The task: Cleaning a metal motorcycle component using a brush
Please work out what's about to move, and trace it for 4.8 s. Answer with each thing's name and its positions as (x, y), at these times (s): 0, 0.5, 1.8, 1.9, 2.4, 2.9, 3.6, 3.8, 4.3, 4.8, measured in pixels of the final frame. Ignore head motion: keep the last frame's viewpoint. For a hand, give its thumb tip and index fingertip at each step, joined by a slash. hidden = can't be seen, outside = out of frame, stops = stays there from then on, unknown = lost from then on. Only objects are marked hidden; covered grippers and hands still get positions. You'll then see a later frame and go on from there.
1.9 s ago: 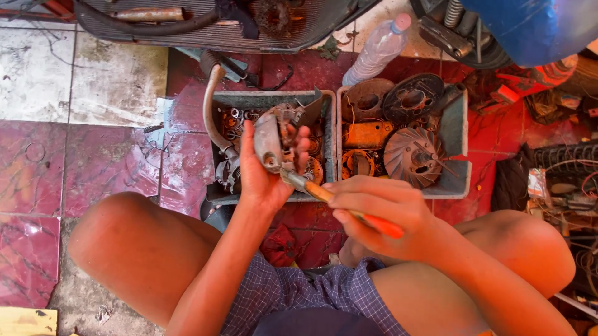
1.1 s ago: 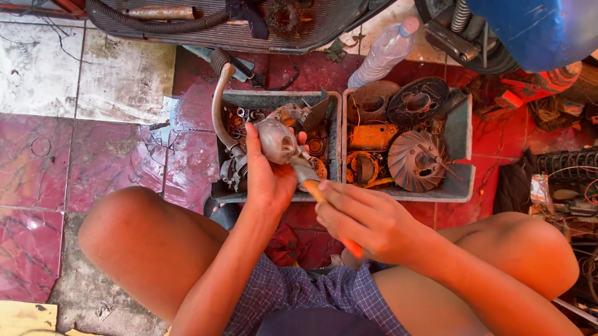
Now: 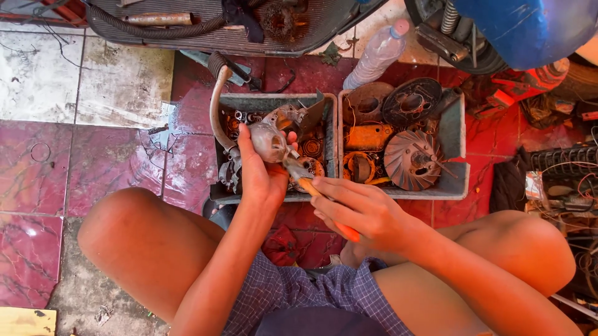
grey cast-metal motorcycle component: (268, 143) (276, 146) (271, 142) (272, 145) (277, 150) (276, 148) (293, 156) (307, 161) (318, 175) (325, 177)
orange-handled paintbrush: (320, 197) (331, 187) (334, 188) (328, 199) (343, 201) (347, 184) (346, 196) (369, 175) (376, 151) (366, 155)
left hand: (243, 122)/(274, 130) (253, 124)/(274, 131) (255, 119)/(269, 122) (257, 120)/(272, 123) (243, 123)/(286, 130) (244, 126)/(285, 130) (266, 123)/(299, 136) (281, 123)/(312, 144) (290, 127)/(323, 142) (300, 132)/(323, 147)
right hand: (318, 209)/(313, 200) (324, 197)/(319, 191) (330, 204)/(321, 198) (329, 207)/(320, 204) (342, 205)/(332, 201) (337, 196)/(332, 190) (342, 199)/(333, 197) (357, 183)/(350, 177) (376, 146)/(369, 148) (358, 151)/(352, 151)

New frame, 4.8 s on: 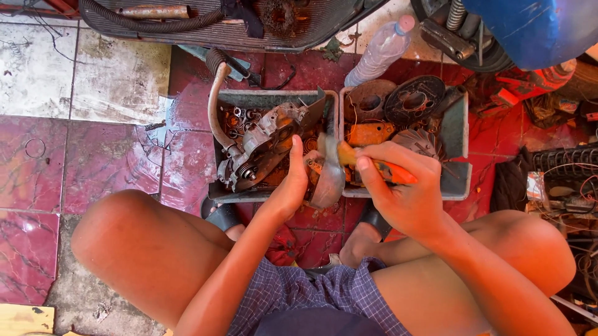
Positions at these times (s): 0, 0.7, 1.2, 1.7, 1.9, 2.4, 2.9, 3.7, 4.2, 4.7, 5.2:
grey cast-metal motorcycle component: (325, 181) (326, 179) (321, 174) (319, 179) (316, 178) (315, 179) (310, 177) (309, 186) (312, 188) (315, 187) (319, 191)
orange-handled paintbrush: (368, 161) (369, 163) (376, 162) (378, 166) (376, 176) (390, 157) (400, 146) (389, 170) (390, 171) (395, 172) (405, 176)
left hand: (299, 135)/(323, 149) (303, 136)/(331, 146) (295, 136)/(332, 150) (285, 137)/(327, 152) (281, 138)/(326, 154) (280, 136)/(331, 157) (275, 135)/(325, 159) (274, 142)/(328, 158) (280, 142)/(332, 160) (290, 139)/(330, 170) (326, 184)/(333, 170)
right hand: (360, 157)/(354, 157) (361, 165)/(355, 165) (372, 166)/(359, 166) (376, 159)/(366, 164) (379, 160)/(369, 165) (388, 151)/(382, 152) (389, 148)/(382, 147) (388, 162)/(384, 163) (392, 164)/(385, 168) (396, 168)/(391, 169) (405, 169)/(399, 171)

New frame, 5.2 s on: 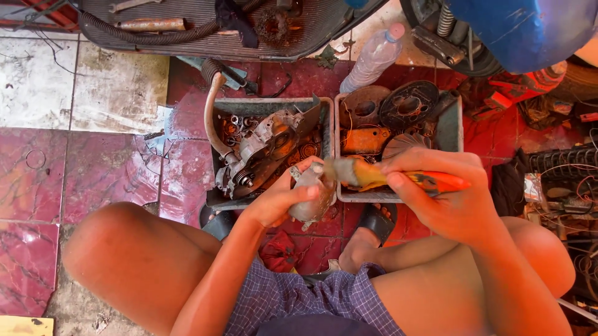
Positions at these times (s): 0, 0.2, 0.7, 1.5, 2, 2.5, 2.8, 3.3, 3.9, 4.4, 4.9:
grey cast-metal motorcycle component: (312, 194) (313, 195) (308, 195) (316, 187) (318, 185) (306, 171) (304, 172) (298, 173) (294, 175) (294, 189) (283, 188)
orange-handled paintbrush: (394, 177) (388, 179) (384, 175) (394, 162) (379, 166) (360, 176) (361, 169) (346, 203) (349, 199) (378, 162) (380, 168)
left hand: (319, 187)/(327, 173) (326, 194)/(327, 174) (321, 188)/(320, 172) (329, 195)/(326, 170) (311, 170)/(322, 162) (268, 146)/(306, 144) (265, 147)/(301, 147) (253, 139)/(307, 151) (261, 134)/(304, 156) (264, 140)/(315, 175) (249, 139)/(319, 150)
right hand: (394, 170)/(389, 173) (391, 172)/(385, 174) (385, 172)/(380, 173) (390, 164)/(385, 166) (381, 158)/(375, 160) (359, 176)/(350, 179) (364, 175)/(352, 176) (345, 198)/(336, 200) (351, 189)/(342, 190) (382, 154)/(378, 154) (380, 160)/(376, 162)

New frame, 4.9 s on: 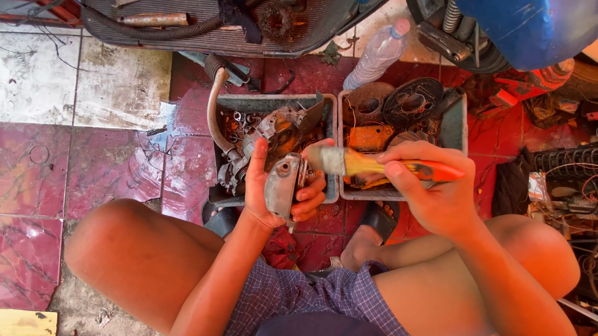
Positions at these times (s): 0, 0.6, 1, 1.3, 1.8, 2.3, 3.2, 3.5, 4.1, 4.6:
grey cast-metal motorcycle component: (286, 186) (304, 178) (315, 170) (322, 169) (316, 175) (321, 183) (319, 182) (319, 179) (313, 174) (314, 159)
orange-handled paintbrush: (384, 166) (386, 152) (411, 141) (402, 148) (393, 162) (398, 156) (382, 179) (393, 157) (375, 170) (367, 189)
left hand: (251, 137)/(322, 147) (305, 146)/(311, 158) (324, 192)/(313, 135) (318, 189)/(318, 148) (312, 183)/(317, 172) (316, 192)/(331, 191) (316, 189)/(322, 182) (316, 188)/(318, 179) (310, 176)/(307, 168) (322, 168)/(303, 140)
right hand: (384, 158)/(380, 159) (388, 148)/(382, 147) (416, 134)/(404, 135) (403, 144)/(393, 144) (391, 156)/(386, 156) (396, 146)/(386, 152) (388, 161)/(384, 171) (399, 147)/(391, 153) (363, 170)/(356, 183) (322, 187)/(328, 175)

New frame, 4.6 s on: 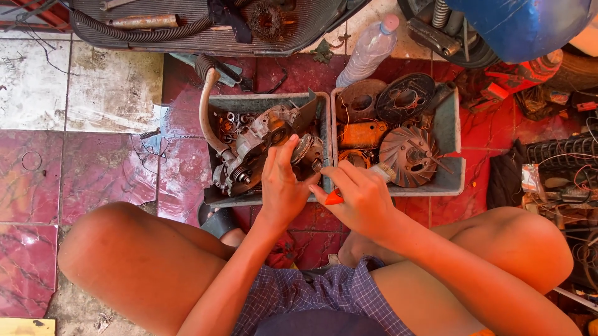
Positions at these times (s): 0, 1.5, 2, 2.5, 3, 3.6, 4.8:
grey cast-metal motorcycle component: (306, 156) (304, 136) (308, 139) (315, 152) (319, 165) (314, 175) (295, 167)
orange-handled paintbrush: (360, 185) (355, 160) (360, 156) (358, 172) (350, 180) (351, 191) (356, 166)
left hand: (315, 165)/(295, 138) (280, 132)/(280, 113) (290, 136)/(284, 116) (293, 143)/(296, 124) (291, 172)/(305, 123) (301, 171)/(311, 153) (271, 141)/(294, 139)
right hand: (315, 184)/(321, 172) (316, 164)/(335, 137) (325, 158)/(337, 135) (330, 161)/(331, 150) (342, 165)/(335, 152) (339, 174)/(336, 170) (348, 163)/(336, 165)

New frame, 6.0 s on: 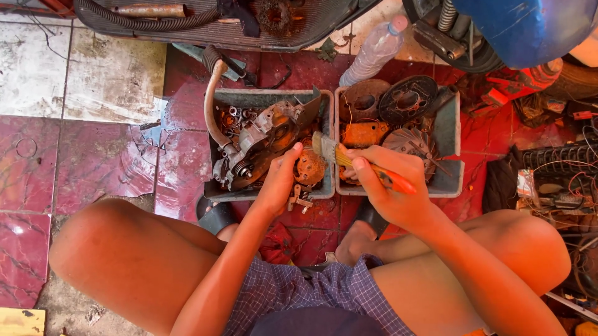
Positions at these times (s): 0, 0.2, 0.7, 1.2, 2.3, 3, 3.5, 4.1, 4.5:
grey cast-metal motorcycle component: (306, 175) (309, 180) (316, 183) (309, 166) (311, 167) (309, 165) (312, 172) (307, 173) (306, 172)
orange-handled paintbrush: (363, 163) (350, 184) (344, 202) (335, 209) (327, 221) (334, 210) (355, 200) (352, 199) (351, 208)
left hand: (307, 136)/(299, 148) (304, 143)/(315, 158) (307, 152)/(324, 164) (291, 137)/(309, 142) (289, 141)/(308, 150) (295, 142)/(307, 144) (306, 143)/(318, 153) (299, 143)/(306, 142) (295, 143)/(303, 146)
right hand: (353, 167)/(341, 169) (341, 179)/(332, 185) (328, 194)/(320, 196) (323, 207)/(320, 205) (318, 220)/(317, 212) (325, 212)/(321, 201) (346, 191)/(336, 193) (340, 195)/(332, 197) (337, 204)/(328, 206)

